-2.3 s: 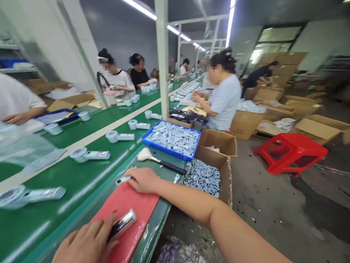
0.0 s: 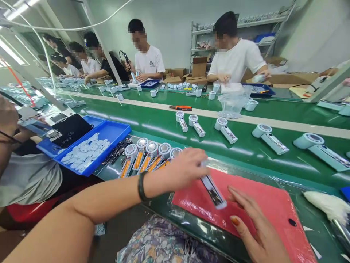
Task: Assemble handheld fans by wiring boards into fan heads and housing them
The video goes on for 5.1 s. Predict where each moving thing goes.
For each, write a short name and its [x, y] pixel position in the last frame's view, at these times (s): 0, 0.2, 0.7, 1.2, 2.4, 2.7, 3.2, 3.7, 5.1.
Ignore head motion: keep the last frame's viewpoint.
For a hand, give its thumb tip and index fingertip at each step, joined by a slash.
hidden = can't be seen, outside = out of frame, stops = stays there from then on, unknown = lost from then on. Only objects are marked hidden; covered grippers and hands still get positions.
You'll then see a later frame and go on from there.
pale blue handheld fan: [211, 187] [170, 127] [160, 120] [158, 124] stops
open fan housing with orange battery: [171, 159] [171, 159] [171, 159] [175, 170] [165, 170] [165, 170] [166, 172] [163, 178] [169, 180]
black circuit board: hidden hidden hidden hidden [143, 184] [143, 185] [147, 186] [150, 180] [160, 186]
left hand: [199, 169]/[203, 170] [164, 124]/[170, 125] [160, 118]/[162, 114] [114, 171]/[116, 169] [132, 185]/[139, 180] [134, 185]/[138, 176] [149, 185]/[152, 180] [152, 180]/[153, 175] [164, 177]/[162, 174]
right hand: [233, 213]/[229, 193] [225, 194]/[219, 181] [179, 163]/[176, 146] [179, 165]/[175, 152] [153, 183]/[152, 185] [146, 188]/[148, 194] [177, 171]/[172, 170] [166, 173]/[164, 171] [167, 172]/[164, 176]

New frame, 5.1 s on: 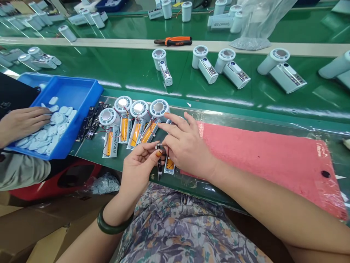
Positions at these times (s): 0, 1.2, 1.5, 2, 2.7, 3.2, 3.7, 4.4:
black circuit board: [159, 161] [160, 162] [158, 163] [157, 162] [155, 162] [153, 154] [153, 152] [152, 160]
left hand: [164, 151]/[159, 145] [165, 152]/[160, 146] [163, 150]/[158, 146] [161, 151]/[156, 146] [159, 147]/[156, 146] [162, 148]/[159, 146] [160, 152]/[155, 139] [159, 150]/[152, 145]

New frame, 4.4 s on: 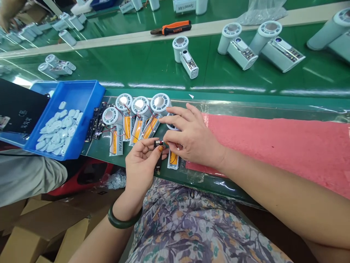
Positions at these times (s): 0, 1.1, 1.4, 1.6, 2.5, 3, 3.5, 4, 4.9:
black circuit board: [159, 156] [164, 157] [167, 155] [168, 156] [167, 153] [168, 153] [168, 152] [165, 155] [166, 156]
right hand: [169, 138]/[166, 143] [170, 139]/[166, 144] [171, 138]/[165, 143] [171, 137]/[164, 141] [170, 138]/[167, 142] [172, 138]/[167, 142] [173, 138]/[165, 140] [190, 134]/[172, 129] [171, 132]/[169, 137]

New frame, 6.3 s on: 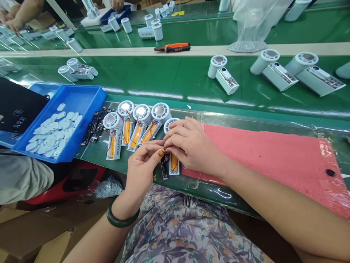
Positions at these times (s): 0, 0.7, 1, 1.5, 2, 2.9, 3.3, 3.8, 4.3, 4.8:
right hand: [167, 147]/[166, 150] [169, 145]/[167, 150] [168, 145]/[166, 150] [168, 145]/[166, 150] [169, 146]/[166, 151] [183, 145]/[178, 149] [168, 146]/[158, 142] [170, 147]/[159, 139] [168, 150]/[164, 152] [168, 149]/[165, 152]

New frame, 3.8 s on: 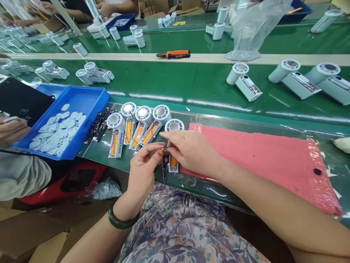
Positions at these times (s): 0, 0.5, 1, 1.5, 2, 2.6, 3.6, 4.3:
left hand: [165, 150]/[161, 148] [164, 151]/[160, 149] [166, 152]/[160, 151] [169, 163]/[162, 150] [169, 161]/[162, 149] [168, 161]/[163, 149] stops
right hand: [170, 146]/[159, 138] [168, 149]/[164, 150] [168, 148]/[165, 151] [171, 147]/[167, 149] [173, 147]/[170, 152] [172, 146]/[170, 152] [170, 147]/[169, 152] [171, 148]/[167, 154]

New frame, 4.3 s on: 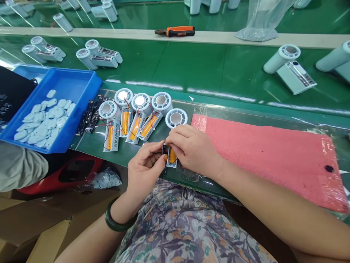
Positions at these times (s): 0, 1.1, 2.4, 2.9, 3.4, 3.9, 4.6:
open fan housing with orange battery: [174, 138] [174, 138] [205, 144] [229, 146] [233, 149] [253, 154] [253, 154]
black circuit board: [165, 154] [165, 155] [181, 141] [214, 124] [233, 111] [250, 112] [243, 128]
left hand: [167, 157]/[164, 145] [167, 156]/[163, 143] [188, 149]/[198, 130] [217, 132]/[231, 123] [230, 117]/[231, 130] [238, 119]/[237, 128] [220, 129]/[239, 123]
right hand: [172, 142]/[168, 148] [171, 141]/[169, 146] [202, 132]/[198, 104] [216, 145]/[228, 106] [218, 138]/[224, 107] [248, 122]/[271, 76] [256, 137]/[247, 124]

